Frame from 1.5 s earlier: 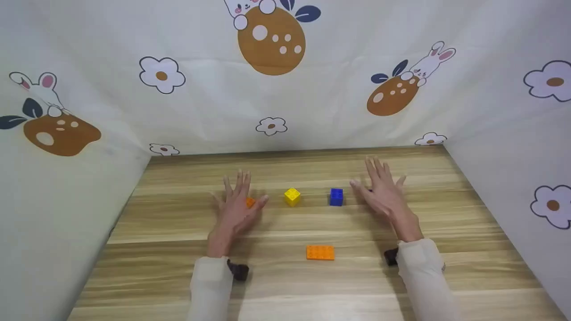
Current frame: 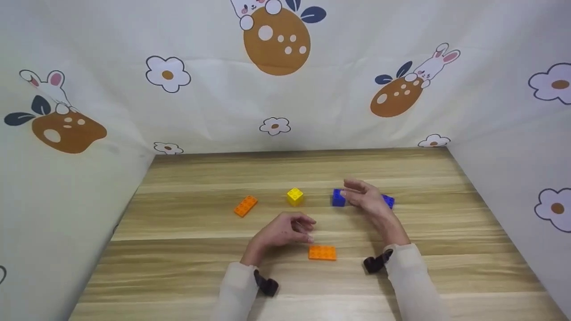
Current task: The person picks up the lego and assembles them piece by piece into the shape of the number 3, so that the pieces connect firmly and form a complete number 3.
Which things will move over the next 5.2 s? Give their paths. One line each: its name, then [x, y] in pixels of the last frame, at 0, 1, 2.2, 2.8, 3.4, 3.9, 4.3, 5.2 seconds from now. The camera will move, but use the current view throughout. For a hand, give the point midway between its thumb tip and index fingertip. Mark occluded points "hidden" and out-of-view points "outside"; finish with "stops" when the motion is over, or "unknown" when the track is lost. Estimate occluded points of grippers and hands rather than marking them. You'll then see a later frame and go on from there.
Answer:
flat orange lego plate: [322, 253] [324, 250] [321, 240] stops
small square blue lego brick: [338, 198] [339, 198] [332, 212] [329, 232] stops
left hand: [310, 233] [313, 252] [312, 242] stops
right hand: [339, 189] [337, 196] [331, 210] [326, 231] [328, 236] [328, 237] [330, 239] [338, 215]

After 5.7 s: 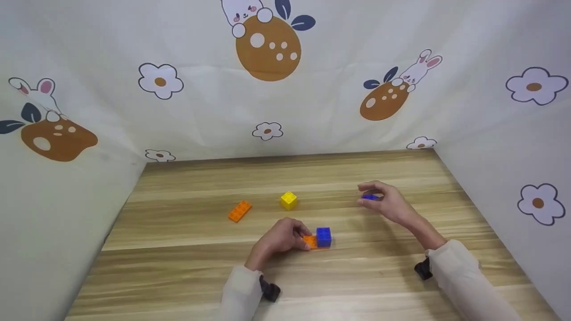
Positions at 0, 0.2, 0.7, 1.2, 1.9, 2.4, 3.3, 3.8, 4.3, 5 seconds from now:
long blue lego brick: [371, 198] [371, 198] [373, 201] [372, 199] [353, 196] [334, 205] [321, 222] [320, 225] [319, 228] [318, 230]
right hand: [355, 198] [364, 195] [372, 201] [372, 202] [354, 200] [335, 209] [321, 225] [320, 229] [319, 232] [319, 235]

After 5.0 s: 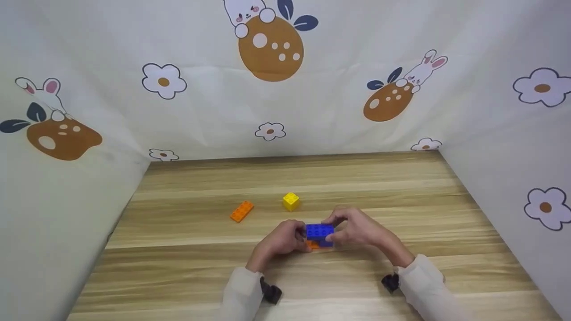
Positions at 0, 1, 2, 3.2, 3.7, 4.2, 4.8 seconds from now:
square yellow lego brick: [291, 202] [291, 202] [291, 202] [295, 195] [305, 202] [317, 211] [325, 219]
left hand: [307, 247] [303, 243] [284, 201] [292, 198] [302, 205] [314, 212] [322, 220]

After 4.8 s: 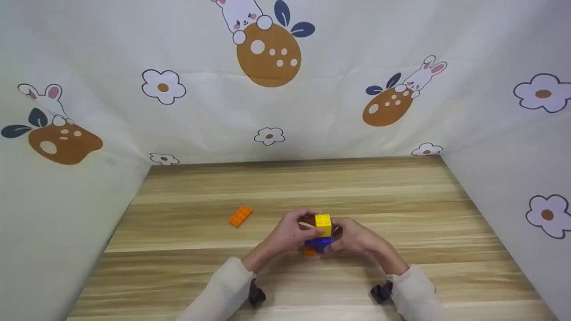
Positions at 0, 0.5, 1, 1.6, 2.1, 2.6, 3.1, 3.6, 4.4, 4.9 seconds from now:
left hand: [320, 225] [323, 229] [323, 231] [323, 233] [324, 235] [323, 236] [322, 238] [315, 228] [253, 207] [236, 212]

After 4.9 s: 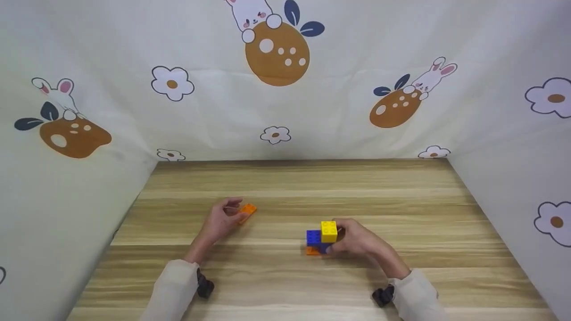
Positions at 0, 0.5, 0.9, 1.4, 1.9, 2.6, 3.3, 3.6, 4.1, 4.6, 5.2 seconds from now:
flat orange lego plate: [246, 212] [245, 213] [244, 214] [245, 214] [257, 206] [291, 207] [318, 219] [320, 223] stops
left hand: [240, 209] [240, 214] [241, 218] [239, 216] [251, 210] [284, 211] [312, 223] [314, 226] [318, 227] stops

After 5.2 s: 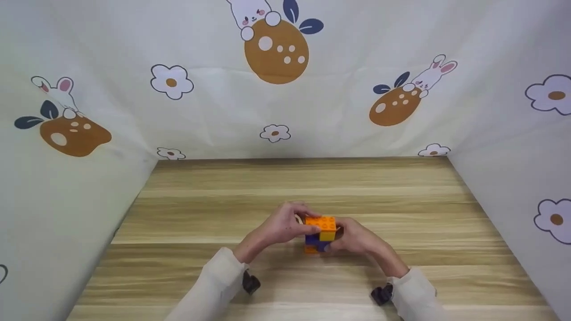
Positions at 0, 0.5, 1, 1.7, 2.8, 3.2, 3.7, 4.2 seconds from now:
flat orange lego plate: [313, 250] [313, 251] [312, 251] [313, 250] [312, 251] [312, 250] [315, 244] [318, 233]
small square blue lego brick: [323, 248] [323, 248] [323, 248] [323, 248] [323, 248] [323, 247] [324, 240] [326, 225]
long blue lego brick: [317, 242] [316, 242] [316, 241] [316, 241] [316, 241] [316, 240] [317, 230] [319, 212]
square yellow lego brick: [327, 235] [328, 236] [327, 235] [327, 236] [327, 236] [327, 235] [328, 223] [327, 202]
flat orange lego plate: [320, 224] [321, 224] [320, 224] [320, 223] [320, 224] [320, 224] [321, 210] [320, 188]
left hand: [319, 226] [317, 227] [317, 228] [317, 228] [317, 228] [318, 225] [303, 215] [303, 205]
right hand: [320, 244] [319, 244] [319, 243] [320, 244] [319, 243] [318, 242] [319, 233] [322, 219]

